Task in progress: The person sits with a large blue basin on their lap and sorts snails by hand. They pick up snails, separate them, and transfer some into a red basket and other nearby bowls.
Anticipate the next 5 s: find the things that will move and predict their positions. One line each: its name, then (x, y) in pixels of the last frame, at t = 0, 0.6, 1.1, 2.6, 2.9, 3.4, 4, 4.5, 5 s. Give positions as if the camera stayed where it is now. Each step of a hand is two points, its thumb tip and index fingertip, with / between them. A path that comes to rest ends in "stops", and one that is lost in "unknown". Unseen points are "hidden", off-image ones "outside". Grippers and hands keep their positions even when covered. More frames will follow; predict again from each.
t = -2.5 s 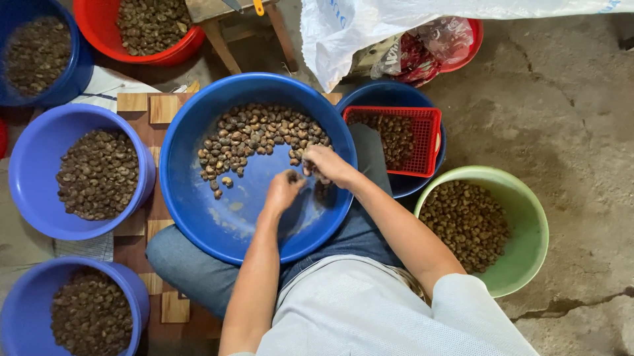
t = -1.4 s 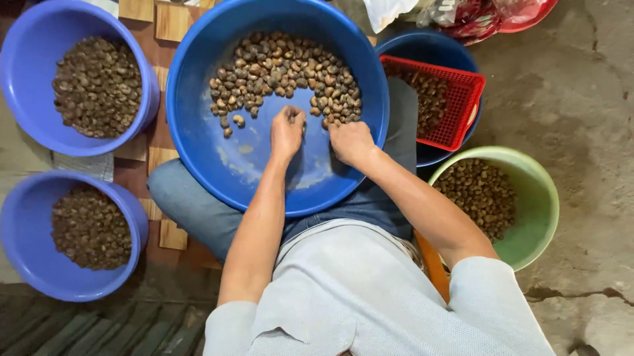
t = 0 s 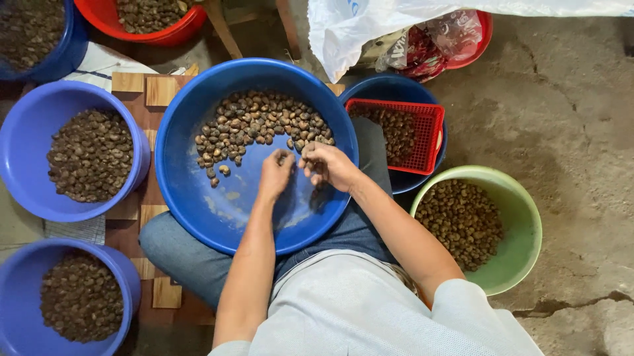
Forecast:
handful of brown snails: (281, 158) (283, 164) (285, 168) (296, 166) (293, 166) (288, 165) (281, 164) (273, 164) (274, 164)
left hand: (291, 157)/(292, 157) (309, 170)/(302, 165) (291, 156)/(290, 161) (301, 162)/(304, 161) (312, 179)/(311, 173) (314, 183)/(310, 183) (285, 148)/(286, 153) (268, 149)/(277, 148) (268, 146)/(276, 150)
right hand: (308, 152)/(304, 154) (310, 144)/(307, 147) (311, 152)/(309, 152) (305, 135)/(304, 134) (300, 132)/(307, 147) (301, 144)/(299, 148) (308, 149)/(310, 141) (316, 153)/(311, 147) (312, 153)/(312, 148)

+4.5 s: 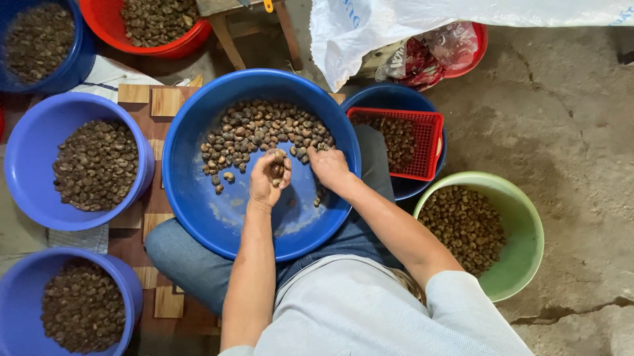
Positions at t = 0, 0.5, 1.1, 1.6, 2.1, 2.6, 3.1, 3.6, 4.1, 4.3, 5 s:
handful of brown snails: (276, 168) (277, 169) (283, 172) (284, 169) (395, 136) (403, 148) hidden hidden hidden hidden hidden
left hand: (271, 154)/(280, 153) (272, 151)/(279, 155) (275, 151)/(277, 154) (267, 148)/(278, 153) (218, 174)/(213, 160) (220, 166)/(216, 154) (244, 187)/(241, 172) (243, 195)/(233, 186) (226, 177)/(230, 174) (212, 164)/(220, 166) (251, 177)/(242, 182)
right hand: (318, 159)/(313, 152) (315, 159)/(314, 153) (284, 159)/(279, 165) (281, 150)/(280, 160) (406, 116)/(397, 122) (411, 139)/(405, 142) (398, 120)/(402, 113) (273, 185)/(271, 179) (272, 182)/(273, 178) (267, 166)/(270, 171) (262, 184)/(267, 173)

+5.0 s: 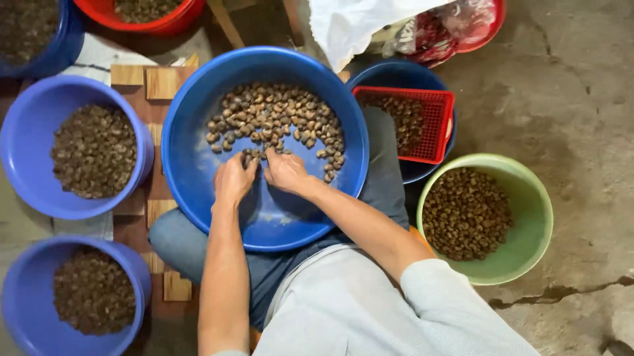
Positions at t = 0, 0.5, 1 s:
right hand: (267, 169)/(272, 158) (268, 150)/(269, 156) (271, 156)/(269, 159)

